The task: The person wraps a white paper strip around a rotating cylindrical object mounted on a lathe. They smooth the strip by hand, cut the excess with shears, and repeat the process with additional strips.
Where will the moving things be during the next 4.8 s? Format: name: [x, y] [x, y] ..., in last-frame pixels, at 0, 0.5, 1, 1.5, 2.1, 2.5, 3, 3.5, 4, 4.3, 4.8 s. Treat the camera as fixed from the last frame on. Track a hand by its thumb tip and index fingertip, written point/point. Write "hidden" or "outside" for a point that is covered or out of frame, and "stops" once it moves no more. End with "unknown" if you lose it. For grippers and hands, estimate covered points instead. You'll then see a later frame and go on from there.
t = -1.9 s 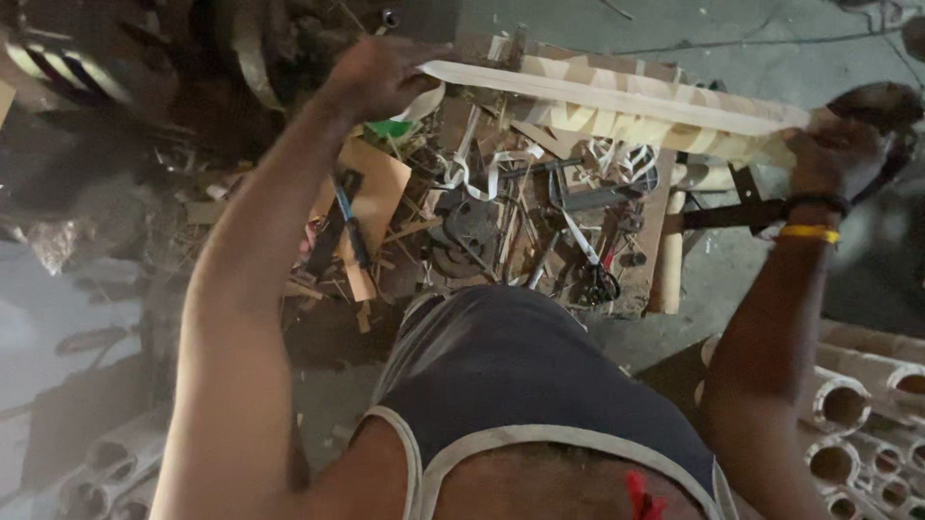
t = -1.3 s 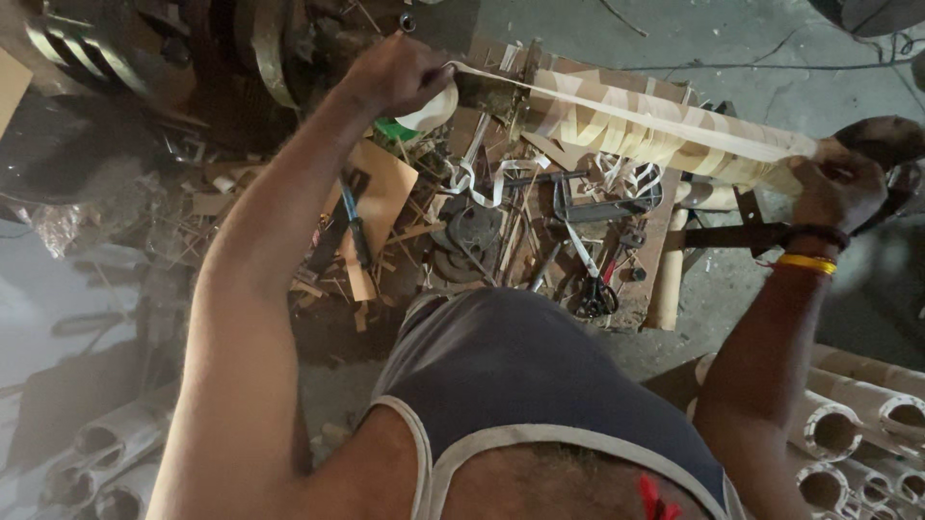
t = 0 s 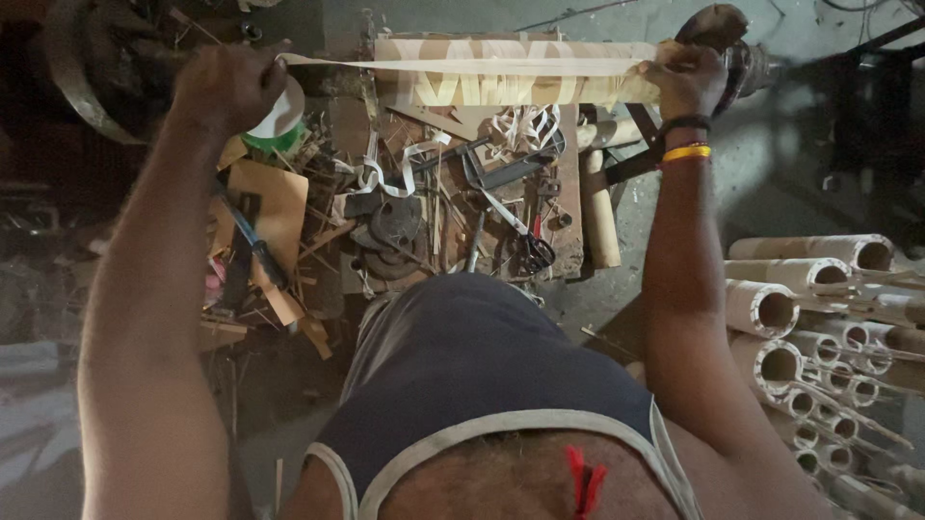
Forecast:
roll of white paper strip: [280, 110] [285, 107] [276, 107] [356, 195] [330, 247] [306, 276] [256, 257] [218, 258] [227, 270] [233, 267] [210, 281]
left hand: [292, 58]/[288, 43] [305, 66]/[293, 45] [296, 58]/[292, 30] [358, 155]/[344, 128] [344, 228]/[319, 189] [326, 257]/[278, 182] [262, 253]/[204, 199] [221, 255]/[154, 205] [232, 265]/[175, 217] [237, 263]/[176, 216] [212, 278]/[143, 232]
right hand: [640, 56]/[667, 40] [647, 52]/[682, 38] [641, 40]/[667, 21] [362, 160]/[358, 135] [334, 205]/[329, 203] [342, 204]/[337, 201] [335, 204]/[332, 198] [320, 196]/[320, 195] [336, 224]/[332, 223] [330, 223]/[327, 221] [309, 236]/[309, 237]

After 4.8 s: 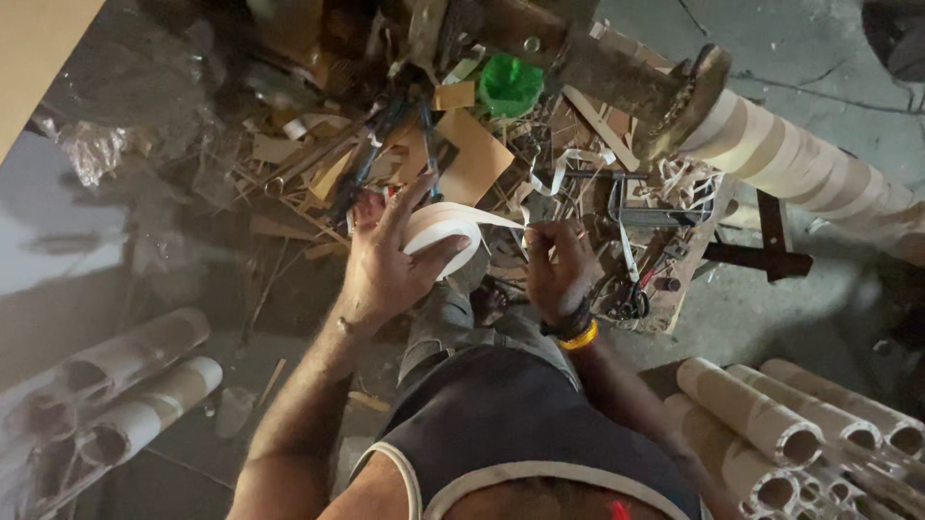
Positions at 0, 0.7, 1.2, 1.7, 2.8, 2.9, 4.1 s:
roll of white paper strip: [441, 238] [442, 348] [443, 346] [437, 311] [433, 291] [433, 290] [410, 275]
left hand: [467, 247]/[431, 174] [472, 368]/[417, 302] [470, 372]/[448, 309] [448, 325]/[446, 273] [442, 307]/[439, 248] [440, 306]/[438, 247] [423, 287]/[412, 224]
right hand: [533, 230]/[536, 233] [534, 295]/[535, 299] [550, 302]/[550, 301] [562, 288]/[566, 284] [555, 253]/[556, 254] [552, 253]/[553, 253] [531, 230]/[531, 230]

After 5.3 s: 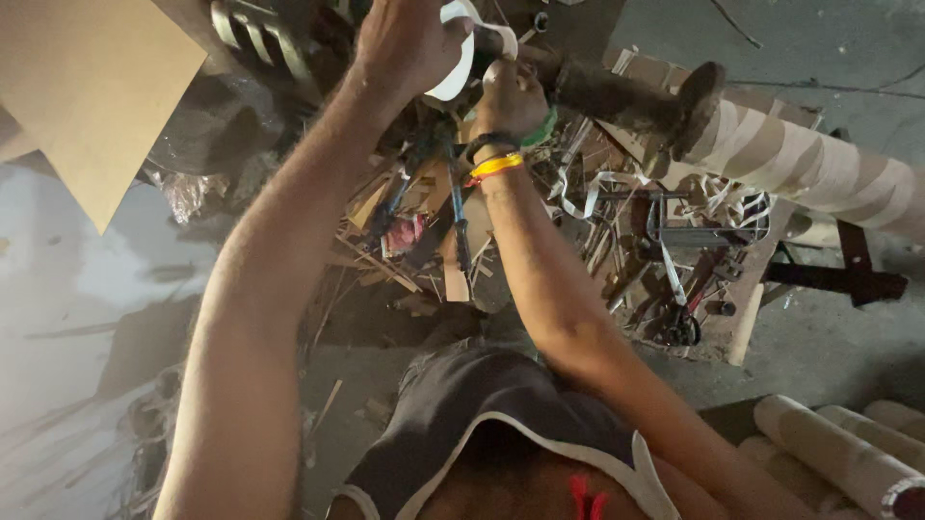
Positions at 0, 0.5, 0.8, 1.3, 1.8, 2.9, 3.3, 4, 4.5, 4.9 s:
roll of white paper strip: [452, 52] [445, 132] [448, 189] [432, 268] [433, 254] [426, 252] [423, 254] stops
left hand: [467, 28]/outside [458, 112]/[449, 63] [464, 187]/[420, 134] [438, 268]/[389, 227] [447, 260]/[400, 218] [433, 270]/[419, 223] [434, 273]/[429, 226] [430, 266]/[417, 220] stops
right hand: [509, 50]/[506, 53] [489, 57]/[483, 57] [478, 94]/[476, 86] [472, 164]/[475, 160] [458, 180]/[467, 183] [457, 183]/[457, 184] [461, 178]/[469, 168] [448, 199]/[453, 193] [443, 220]/[446, 214] [441, 224]/[441, 229]

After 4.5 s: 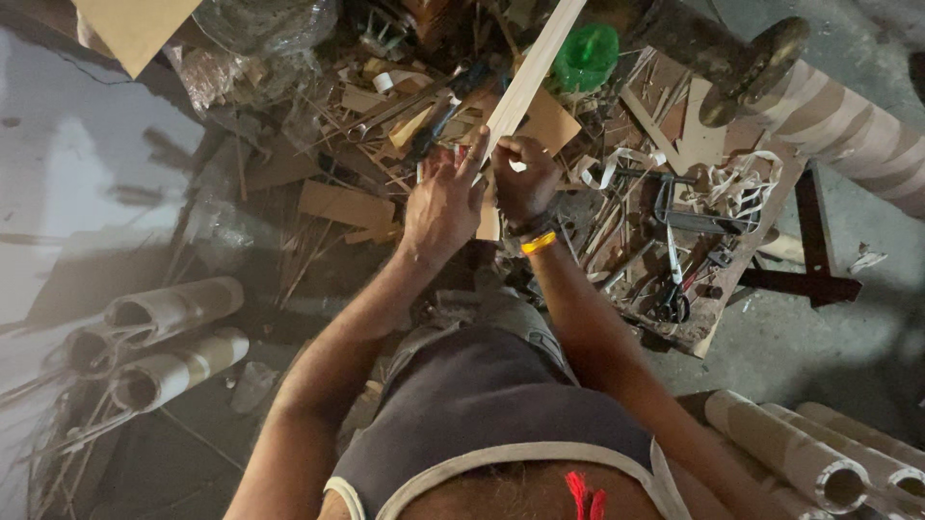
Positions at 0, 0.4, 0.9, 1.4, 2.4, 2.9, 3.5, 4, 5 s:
roll of white paper strip: [468, 170] [468, 178] [469, 180] [468, 191] [461, 235] [455, 240] [456, 237] [457, 247] [449, 293]
left hand: [480, 187]/[483, 126] [480, 188]/[481, 127] [479, 189]/[484, 129] [471, 202]/[479, 135] [458, 252]/[458, 195] [456, 254]/[458, 194] [452, 254]/[456, 195] [451, 263]/[445, 203] [449, 312]/[450, 270]
right hand: [498, 145]/[501, 141] [494, 150]/[491, 158] [482, 179]/[488, 187] [487, 183]/[493, 185] [482, 203]/[491, 205] [489, 215]/[495, 220] [479, 213]/[478, 211] [474, 219]/[472, 225] [473, 267]/[468, 270]

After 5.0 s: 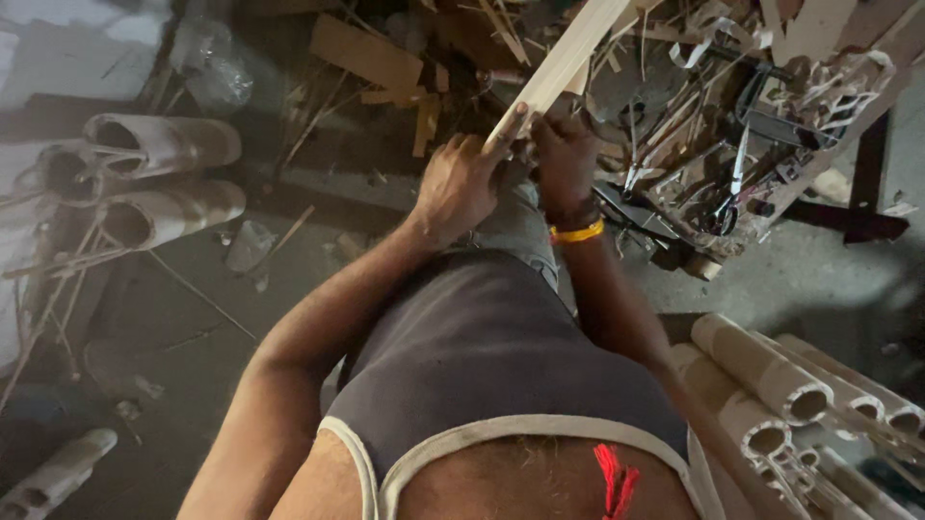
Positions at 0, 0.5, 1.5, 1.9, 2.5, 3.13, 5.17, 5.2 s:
roll of white paper strip: [503, 150] [514, 150] [511, 161] [500, 191] [486, 224] [471, 228] outside outside
left hand: [501, 172]/[517, 115] [494, 179]/[532, 113] [496, 186]/[503, 100] [530, 132]/[527, 119] [520, 141]/[516, 146] [486, 133]/[484, 132] [435, 143]/[433, 128] [444, 138]/[438, 123]
right hand: [537, 122]/[528, 126] [541, 134]/[527, 122] [539, 129]/[524, 120] [539, 136]/[525, 128] [516, 191]/[493, 185] [486, 225]/[470, 209] unknown

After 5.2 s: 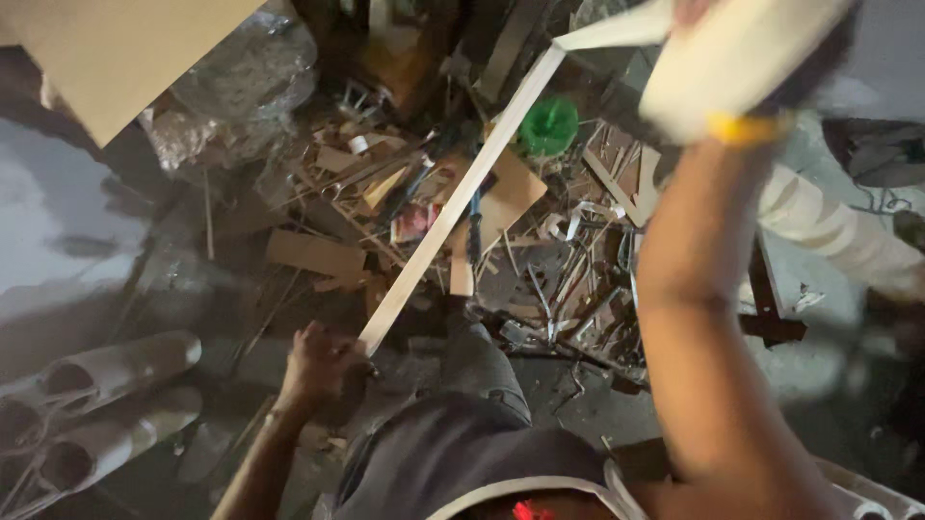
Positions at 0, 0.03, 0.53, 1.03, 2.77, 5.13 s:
roll of white paper strip: [744, 58] [714, 123] [332, 473] [386, 448] [627, 9] hidden
left hand: [361, 356]/[358, 343] [367, 352]/[361, 340] [406, 312]/[412, 315] [353, 333]/[388, 320] [359, 344]/[359, 337] [373, 361]/[370, 350]

